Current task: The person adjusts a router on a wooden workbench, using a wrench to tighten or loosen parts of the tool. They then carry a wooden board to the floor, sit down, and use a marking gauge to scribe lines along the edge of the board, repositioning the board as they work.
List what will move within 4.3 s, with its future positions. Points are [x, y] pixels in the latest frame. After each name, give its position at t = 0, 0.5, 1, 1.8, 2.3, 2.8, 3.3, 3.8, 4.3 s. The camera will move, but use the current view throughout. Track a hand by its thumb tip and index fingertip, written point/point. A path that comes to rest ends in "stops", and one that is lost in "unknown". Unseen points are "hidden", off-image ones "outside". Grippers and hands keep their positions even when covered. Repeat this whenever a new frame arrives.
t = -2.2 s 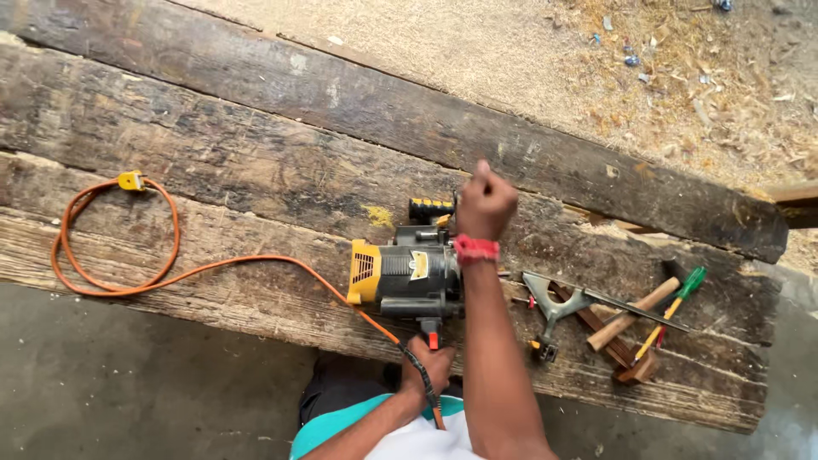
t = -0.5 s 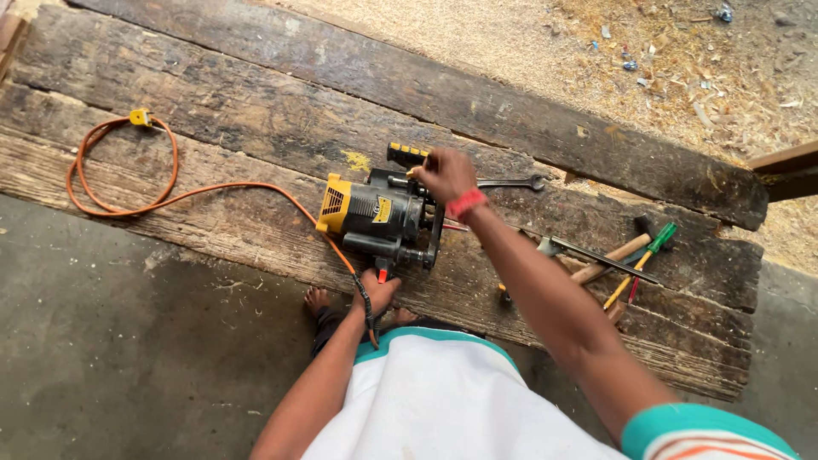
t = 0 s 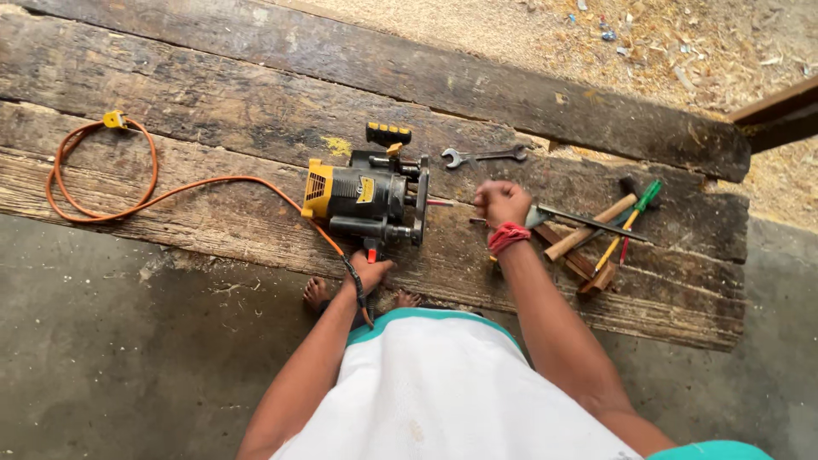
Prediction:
yellow and black electric router: [364, 195] [372, 203] [347, 193] [269, 198] [287, 207] [336, 213] [336, 209] [343, 210] [343, 210]
small dark wrench: [478, 217] [447, 207] stops
long metal file: [593, 224] [593, 224] [593, 224] [593, 224] [593, 224] [593, 224] [585, 228] [584, 217] [664, 248]
green-handled yellow screwdriver: [629, 222] [629, 222] [629, 222] [629, 222] [629, 222] [629, 222] [629, 222] [629, 222] [673, 291]
left hand: [397, 260]/[387, 261] [393, 258]/[388, 261] [331, 282]/[351, 276] [313, 285]/[334, 292] [297, 279]/[318, 289] [281, 250]/[296, 261] [313, 298]/[306, 304] [329, 342]/[317, 346] [329, 319]/[318, 324]
right hand: [483, 173]/[483, 179] [449, 222]/[450, 216] [462, 271]/[457, 271] [336, 205]/[345, 198] [327, 213]/[335, 206] [442, 251]/[445, 249] [599, 253]/[615, 250] [598, 234]/[600, 232] [633, 281]/[650, 277]

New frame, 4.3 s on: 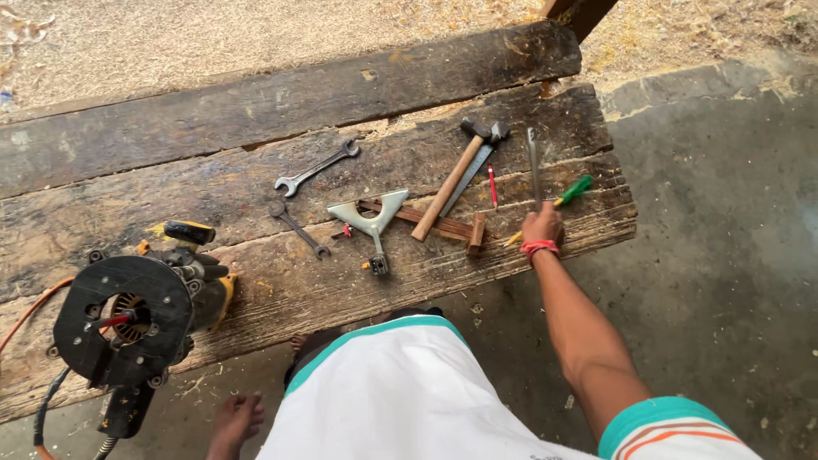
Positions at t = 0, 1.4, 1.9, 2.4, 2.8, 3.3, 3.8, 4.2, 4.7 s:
long metal file: [534, 166] [525, 180] [525, 180] [525, 180] [525, 180] hidden hidden hidden hidden
green-handled yellow screwdriver: [557, 204] [539, 208] [539, 208] [539, 208] [539, 208] hidden hidden hidden hidden
wooden marking gauge: [454, 230] [493, 412] [511, 340] outside outside outside outside outside outside
left hand: [264, 384]/[260, 391] [445, 394]/[457, 359] [465, 370]/[453, 363] [582, 403]/[609, 382] outside/[653, 433] [731, 407]/[722, 382] [790, 446]/[777, 430] outside outside
right hand: [532, 206]/[546, 195] [505, 415]/[524, 385] [536, 427]/[541, 396] outside/[670, 439] outside outside outside outside outside

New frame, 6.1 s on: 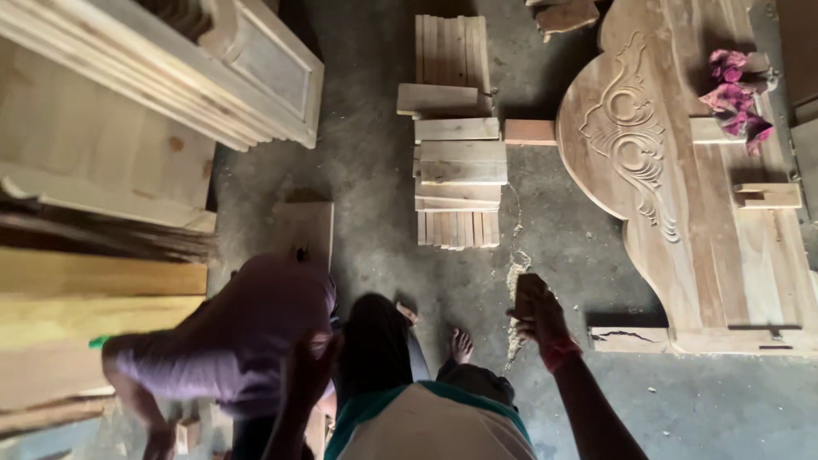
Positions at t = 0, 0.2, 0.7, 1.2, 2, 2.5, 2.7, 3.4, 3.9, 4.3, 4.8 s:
wooden marking gauge: [529, 296] [500, 261] [450, 239] [425, 284] [409, 285] stops
wide pale wooden board: [437, 100] [437, 100] [437, 100] [437, 100] [437, 100] [437, 100] [437, 100] [437, 100] [437, 100] [448, 128] [454, 86]
left hand: [340, 336]/[332, 338] [303, 296]/[293, 297] [284, 156]/[275, 158] [357, 158]/[347, 156] unknown
right hand: [538, 290]/[526, 294] [506, 256]/[500, 261] [451, 236]/[454, 240] [422, 277]/[428, 284] [446, 301]/[448, 306] [493, 242]/[493, 253] [480, 229]/[484, 240] [439, 288]/[453, 300] [457, 223]/[474, 231] stops

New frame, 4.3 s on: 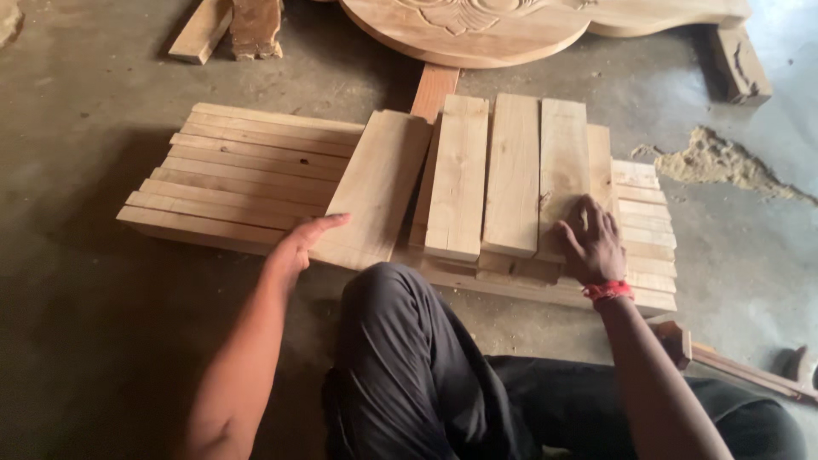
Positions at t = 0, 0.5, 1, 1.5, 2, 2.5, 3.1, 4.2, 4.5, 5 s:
wooden marking gauge: [700, 354] [700, 354] [700, 354] [700, 354] [700, 354] [736, 369] [744, 303] [712, 346] [695, 350] [666, 395]
narrow pale board with pencil lines: [458, 176] [458, 176] [458, 176] [458, 176] [464, 171] [456, 202] [451, 257] [524, 301] [551, 299] [585, 302]
wide pale wooden board: [374, 189] [282, 148] [258, 165] stops
wide yellowish wooden board: hidden [302, 172] [275, 176] stops
wide brownish wooden board: [422, 185] [422, 185] [422, 185] [389, 185] [331, 182] stops
left hand: [345, 219]/[348, 215] [282, 204]/[236, 174] [359, 213]/[338, 172] [370, 233]/[363, 186] [484, 253]/[450, 187] [431, 281]/[410, 226] [416, 290]/[459, 307] [468, 321]/[530, 333] [505, 319]/[560, 345] [565, 322]/[566, 310]
right hand: [560, 226]/[587, 196] [561, 225]/[588, 197] [561, 226]/[598, 200] [567, 234]/[592, 214] [663, 244]/[653, 240] [646, 321]/[655, 333] [753, 299]/[772, 294] [726, 362]/[709, 341] [721, 379]/[674, 333] [679, 419]/[668, 350]

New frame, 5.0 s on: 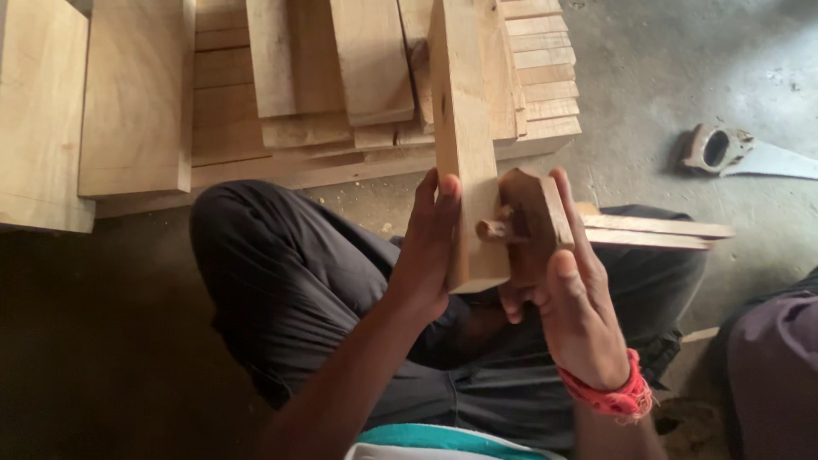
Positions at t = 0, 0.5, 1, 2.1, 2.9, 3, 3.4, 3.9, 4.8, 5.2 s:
wooden marking gauge: [550, 227] [577, 161] [583, 154] [735, 103] [727, 159] [725, 164] [694, 160] [736, 89] [626, 114] [637, 80]
narrow pale board with pencil lines: [467, 147] [481, 125] [474, 118] [399, 124] [393, 124] [393, 125] [393, 130] [467, 99] [483, 86] [487, 76]
left hand: [447, 179]/[459, 165] [462, 143]/[457, 134] [449, 133]/[462, 126] [366, 167]/[415, 174] [359, 167]/[406, 202] [358, 166]/[406, 201] [361, 165]/[409, 198] [448, 129]/[474, 124] [453, 96]/[505, 87] [459, 86]/[500, 82]
right hand: [570, 247]/[561, 173] [596, 156]/[540, 116] [574, 143]/[526, 116] [664, 145]/[676, 102] [663, 175]/[676, 144] [665, 174]/[675, 143] [650, 173]/[651, 156] [721, 118]/[707, 80] [606, 140]/[580, 56] [633, 73]/[566, 44]

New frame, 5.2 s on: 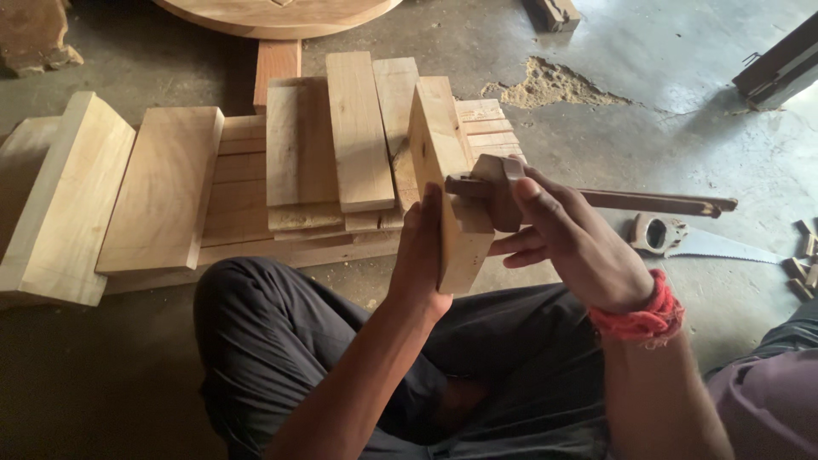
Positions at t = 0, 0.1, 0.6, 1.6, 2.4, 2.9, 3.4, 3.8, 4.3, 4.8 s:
wooden marking gauge: [518, 192] [514, 191] [511, 208] [655, 251] [644, 250] [574, 193] [505, 186] [510, 187] [499, 186] [496, 176]
narrow pale board with pencil lines: [450, 183] [448, 184] [444, 186] [313, 211] [352, 205] [439, 180] [439, 171] stops
left hand: [426, 191]/[458, 188] [424, 190]/[458, 187] [423, 209]/[453, 207] [308, 258]/[344, 257] [331, 246]/[369, 243] [422, 205]/[448, 198] [418, 179]/[453, 174] [427, 179]/[456, 185] [423, 176]/[458, 176] [421, 176]/[458, 176]
right hand: [528, 186]/[495, 165] [525, 183]/[498, 159] [484, 244]/[490, 179] [621, 275]/[624, 247] [605, 276]/[603, 250] [571, 224]/[572, 183] [505, 195]/[488, 161] [498, 212]/[485, 172] [486, 216]/[484, 165] [488, 202]/[477, 159]

